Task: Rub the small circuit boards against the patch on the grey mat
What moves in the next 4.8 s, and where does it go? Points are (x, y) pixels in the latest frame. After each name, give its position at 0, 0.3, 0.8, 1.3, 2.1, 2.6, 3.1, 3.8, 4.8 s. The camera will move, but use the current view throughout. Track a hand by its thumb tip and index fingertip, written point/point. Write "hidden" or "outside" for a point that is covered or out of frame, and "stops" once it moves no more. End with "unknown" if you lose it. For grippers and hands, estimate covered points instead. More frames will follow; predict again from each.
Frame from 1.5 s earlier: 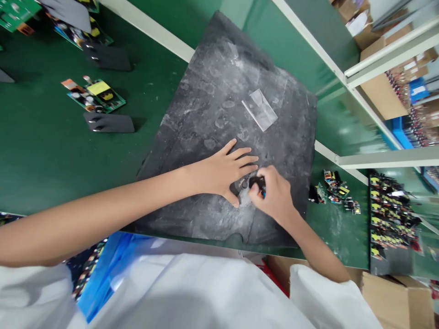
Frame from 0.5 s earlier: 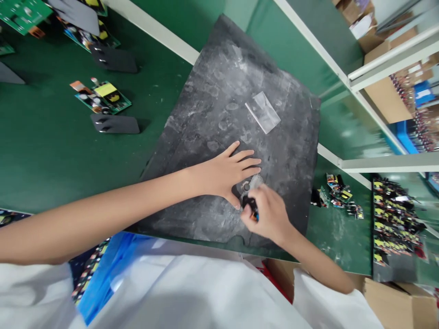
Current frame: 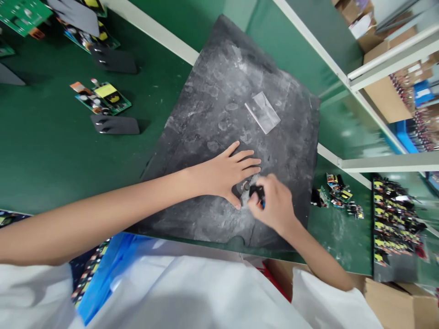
small circuit board with black plug cover: (258, 195) (255, 199) (262, 183) (256, 197) (253, 201) (262, 182) (249, 212) (253, 204) (258, 195)
right hand: (257, 197)/(255, 191) (255, 197)/(253, 192) (258, 194)/(257, 188) (256, 196)/(254, 192) (255, 195)/(253, 189) (260, 190)/(259, 183) (253, 201)/(249, 195) (254, 200)/(252, 194) (257, 197)/(256, 191)

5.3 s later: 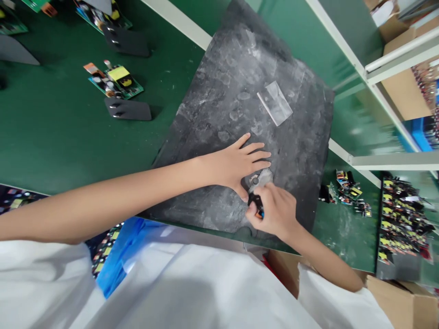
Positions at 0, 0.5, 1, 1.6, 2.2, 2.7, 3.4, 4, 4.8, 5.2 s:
small circuit board with black plug cover: (256, 204) (272, 177) (263, 190) (259, 197) (258, 200) (269, 182) (256, 199) (257, 196) (267, 177) (264, 183)
right hand: (260, 192)/(259, 187) (267, 183)/(268, 177) (263, 187)/(263, 182) (261, 190)/(260, 185) (259, 189)/(259, 184) (266, 182)/(266, 177) (258, 188)/(258, 183) (259, 187)/(259, 181) (265, 180)/(265, 174) (260, 187)/(261, 181)

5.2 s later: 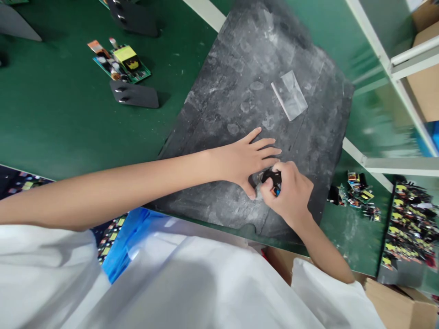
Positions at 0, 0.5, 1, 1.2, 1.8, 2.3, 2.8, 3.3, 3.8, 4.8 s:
small circuit board with black plug cover: (272, 181) (264, 193) (272, 184) (271, 184) (270, 188) (267, 192) (269, 190) (269, 193) stops

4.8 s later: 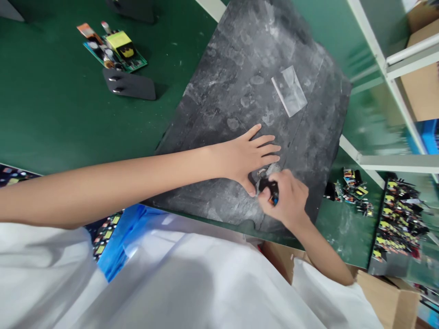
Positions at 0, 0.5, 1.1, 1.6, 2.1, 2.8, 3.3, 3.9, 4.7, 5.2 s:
small circuit board with black plug cover: (270, 190) (275, 182) (274, 185) (268, 192) (272, 186) (270, 190) (279, 177) (279, 183) (266, 196) (284, 170)
right hand: (268, 185)/(270, 180) (271, 184)/(272, 179) (269, 186)/(271, 181) (268, 187)/(269, 182) (270, 184)/(271, 179) (267, 186)/(269, 182) (273, 180)/(275, 176) (271, 188)/(273, 183) (267, 185)/(269, 181) (276, 177)/(278, 173)

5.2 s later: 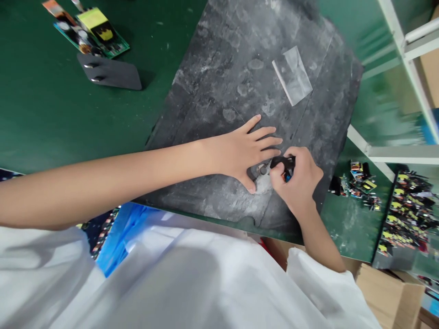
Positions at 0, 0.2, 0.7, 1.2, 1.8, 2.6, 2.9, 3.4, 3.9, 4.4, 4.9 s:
small circuit board with black plug cover: (284, 166) (264, 197) (285, 170) (264, 196) (276, 181) (274, 183) (278, 177) (263, 195) (273, 183) (276, 178) (266, 190)
right hand: (276, 174)/(278, 170) (267, 184)/(268, 180) (277, 176)/(279, 171) (267, 185)/(268, 181) (273, 179)/(275, 174) (272, 179)/(275, 174) (272, 180)/(275, 176) (265, 187)/(267, 181) (269, 180)/(271, 176) (270, 180)/(272, 174) (264, 184)/(267, 180)

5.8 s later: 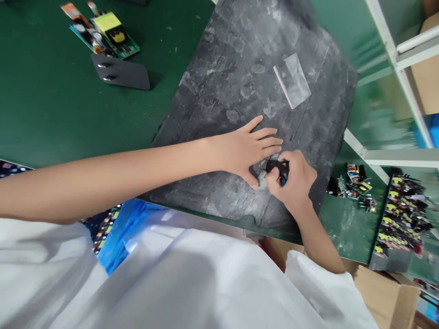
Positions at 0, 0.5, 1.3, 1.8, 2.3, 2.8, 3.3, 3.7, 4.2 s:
small circuit board with black plug cover: (279, 170) (269, 178) (271, 176) (269, 182) (276, 172) (276, 174) (276, 181) (310, 175) (306, 181)
left hand: (258, 186)/(281, 151) (260, 180)/(280, 149) (259, 182)/(280, 150) (260, 182)/(280, 150) (259, 186)/(281, 151) (259, 188)/(280, 151) (251, 196)/(278, 160) (253, 194)/(282, 161) (259, 193)/(285, 156)
right hand: (273, 172)/(275, 166) (267, 178)/(269, 174) (268, 175)/(270, 170) (265, 178)/(268, 174) (270, 174)/(274, 169) (271, 174)/(274, 169) (270, 173)/(276, 170) (309, 168)/(310, 163) (303, 179)/(307, 173)

